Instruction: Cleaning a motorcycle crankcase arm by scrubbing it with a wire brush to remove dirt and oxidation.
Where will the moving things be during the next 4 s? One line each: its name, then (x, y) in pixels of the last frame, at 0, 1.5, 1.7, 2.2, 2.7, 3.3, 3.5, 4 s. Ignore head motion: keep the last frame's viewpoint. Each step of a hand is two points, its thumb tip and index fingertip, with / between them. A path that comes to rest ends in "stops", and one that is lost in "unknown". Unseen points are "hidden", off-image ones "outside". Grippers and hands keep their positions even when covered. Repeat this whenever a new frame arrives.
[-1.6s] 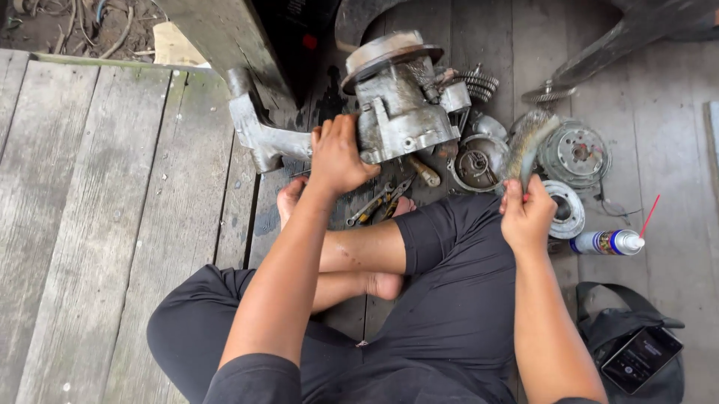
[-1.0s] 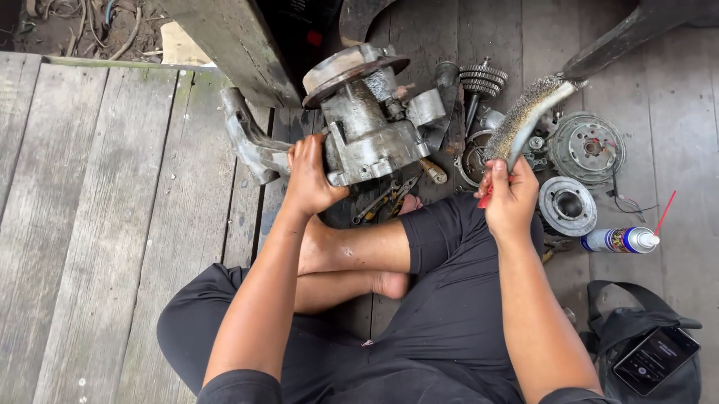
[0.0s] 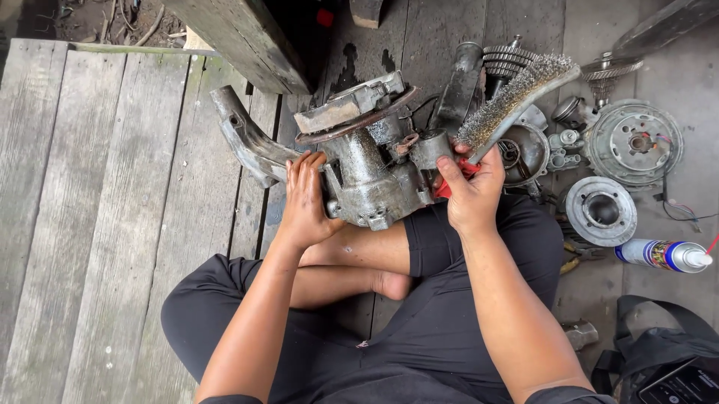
metal motorcycle crankcase with arm and brake plate: (351, 166) (354, 160) (351, 156) (347, 176) (342, 167) (364, 151) (370, 151) (356, 151)
wire brush with red handle: (503, 114) (493, 120) (493, 118) (474, 138) (483, 148) (451, 146) (440, 144) (452, 143)
left hand: (348, 223)/(327, 156) (370, 182)/(396, 159) (373, 186)/(396, 159) (360, 187)/(336, 142) (356, 198)/(333, 155) (381, 202)/(392, 177) (381, 187)/(388, 180) (397, 209)/(398, 174)
right hand: (442, 155)/(464, 150) (434, 160)/(455, 156) (435, 161)/(457, 157) (419, 188)/(442, 171) (433, 185)/(450, 170) (399, 207)/(423, 165) (395, 202)/(420, 163) (405, 205)/(428, 161)

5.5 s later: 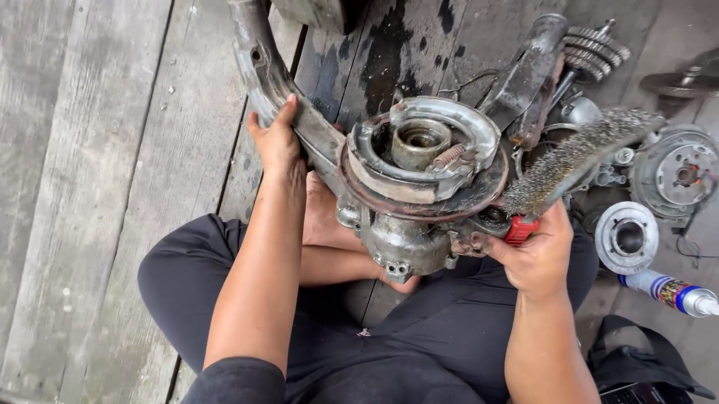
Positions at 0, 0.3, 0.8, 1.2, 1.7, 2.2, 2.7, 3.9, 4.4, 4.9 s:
metal motorcycle crankcase with arm and brake plate: (393, 180) (404, 172) (397, 147) (392, 153) (385, 147) (387, 149) (390, 142) (403, 138) (402, 147) (399, 150)
wire brush with red handle: (567, 168) (550, 118) hidden hidden hidden hidden hidden hidden hidden hidden
left hand: (291, 93)/(250, 112) (288, 90)/(247, 105) (286, 74)/(238, 100) (289, 78)/(241, 105) (391, 207)/(362, 121) (404, 222)/(373, 127) (412, 213)/(372, 126) (423, 221)/(384, 148) (430, 227)/(378, 147) (432, 235)/(377, 141)
right hand: (469, 243)/(507, 190) (537, 164)/(532, 145) (569, 163)/(519, 141) (477, 188)/(501, 162) (458, 167)/(487, 152) (484, 159)/(507, 151) (494, 157)/(553, 117) (482, 195)/(536, 118) (482, 208)/(524, 131) (482, 204)/(520, 132)

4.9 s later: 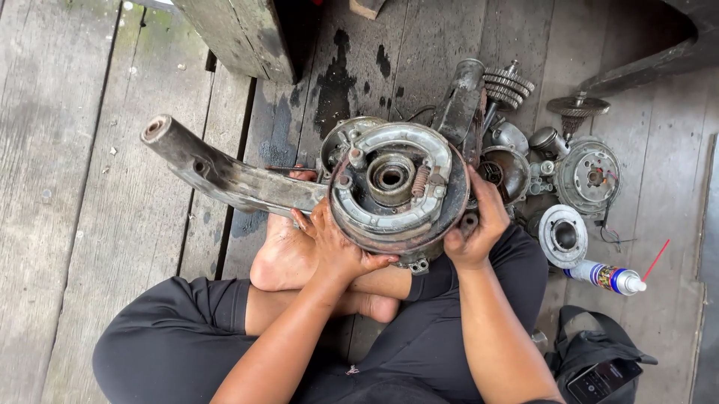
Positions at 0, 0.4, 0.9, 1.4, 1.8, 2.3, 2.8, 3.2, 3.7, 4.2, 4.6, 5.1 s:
metal motorcycle crankcase with arm and brake plate: (373, 193) (374, 192) (371, 193) (366, 190) (367, 155) (393, 118) (388, 112) (380, 158) (379, 134) (367, 130) (357, 131) (370, 137)
left hand: (413, 266)/(349, 186) (410, 266)/(353, 190) (400, 256)/(356, 195) (389, 232)/(347, 175) (386, 226)/(354, 164) (334, 185)/(346, 122) (330, 177)/(343, 113) (330, 202)/(344, 157) (317, 181)/(338, 120) (307, 163)/(330, 111) (294, 164)/(315, 114) (320, 174)/(307, 131)
right hand: (456, 233)/(473, 167) (459, 221)/(479, 165) (441, 241)/(472, 163) (433, 198)/(455, 158) (452, 144)/(463, 98) (487, 142)/(494, 81) (462, 124)/(490, 77) (474, 134)/(467, 113) (465, 111)/(480, 77) (444, 109)/(428, 104) (431, 111)/(416, 106) (431, 111)/(416, 113)

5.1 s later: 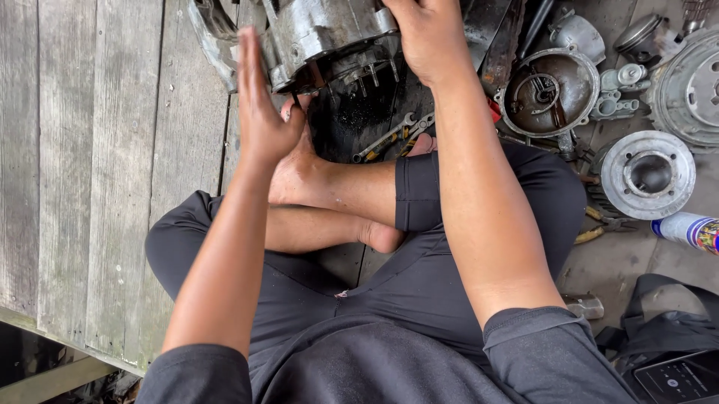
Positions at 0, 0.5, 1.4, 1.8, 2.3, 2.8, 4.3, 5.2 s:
metal motorcycle crankcase with arm and brake plate: (320, 34) (321, 38) (315, 42) (315, 46) (318, 47) (318, 49) (320, 26) (337, 94)
left hand: (298, 93)/(257, 38) (320, 120)/(289, 96) (317, 124)/(296, 96) (317, 127)/(299, 113) (275, 124)/(270, 137) (294, 114)/(245, 55) (298, 103)/(264, 57) (307, 146)/(279, 97)
right hand: outside outside/(380, 1) outside (380, 3)/outside outside (391, 3)/outside outside (391, 82)/(418, 65)

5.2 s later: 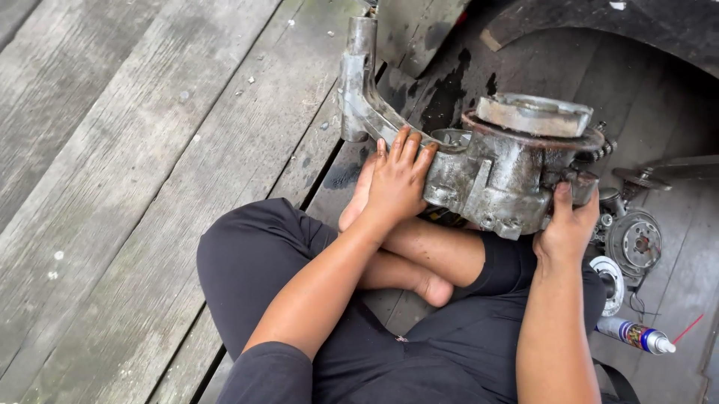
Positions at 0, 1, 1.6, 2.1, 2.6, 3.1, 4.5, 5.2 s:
metal motorcycle crankcase with arm and brake plate: (494, 168) (380, 88) (291, 79) (260, 91) (230, 130) (302, 99) (436, 113) (419, 104)
left hand: (419, 187)/(432, 144) (372, 185)/(331, 111) (274, 128)/(233, 97) (184, 102)/(184, 91) (156, 146)/(154, 147) (228, 116)/(217, 105) (364, 140)/(358, 125) (340, 146)/(342, 134)
right hand: (564, 186)/(569, 181) (423, 82)/(450, 61) (238, 83)/(293, 40) (422, 131)/(411, 117) (366, 103)/(348, 123) (416, 69)/(401, 100) (518, 82)/(526, 106) (550, 166)/(558, 175)

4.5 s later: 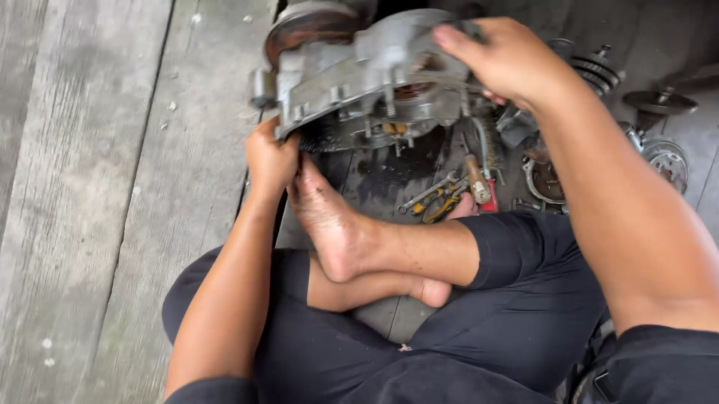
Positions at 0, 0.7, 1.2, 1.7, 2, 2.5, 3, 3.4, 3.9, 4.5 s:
metal motorcycle crankcase with arm and brake plate: (365, 84) (345, 75) (345, 75) (345, 75) (338, 86) (341, 82) (339, 80) (336, 85) (357, 93) (377, 86)
wire brush with red handle: (489, 151) (489, 151) (483, 135) (538, 112) (443, 85) (389, 15) (434, 29) (438, 85) (513, 56) (543, 44)
left hand: (295, 134)/(284, 117) (266, 151)/(267, 135) (255, 123)/(232, 113) (289, 116)/(239, 77) (345, 146)/(305, 78) (330, 137)/(312, 84) (324, 138)/(310, 86) (312, 146)/(307, 91) (348, 128)/(337, 84) (412, 105)/(396, 30)
right hand: (443, 33)/(463, 57) (511, 114)/(523, 121) (484, 180)/(491, 169) (542, 159)/(547, 145) (453, 150)/(452, 119) (429, 91)/(414, 18) (448, 109)/(438, 46) (457, 152)/(452, 97) (502, 105)/(521, 63) (521, 93)/(553, 55)

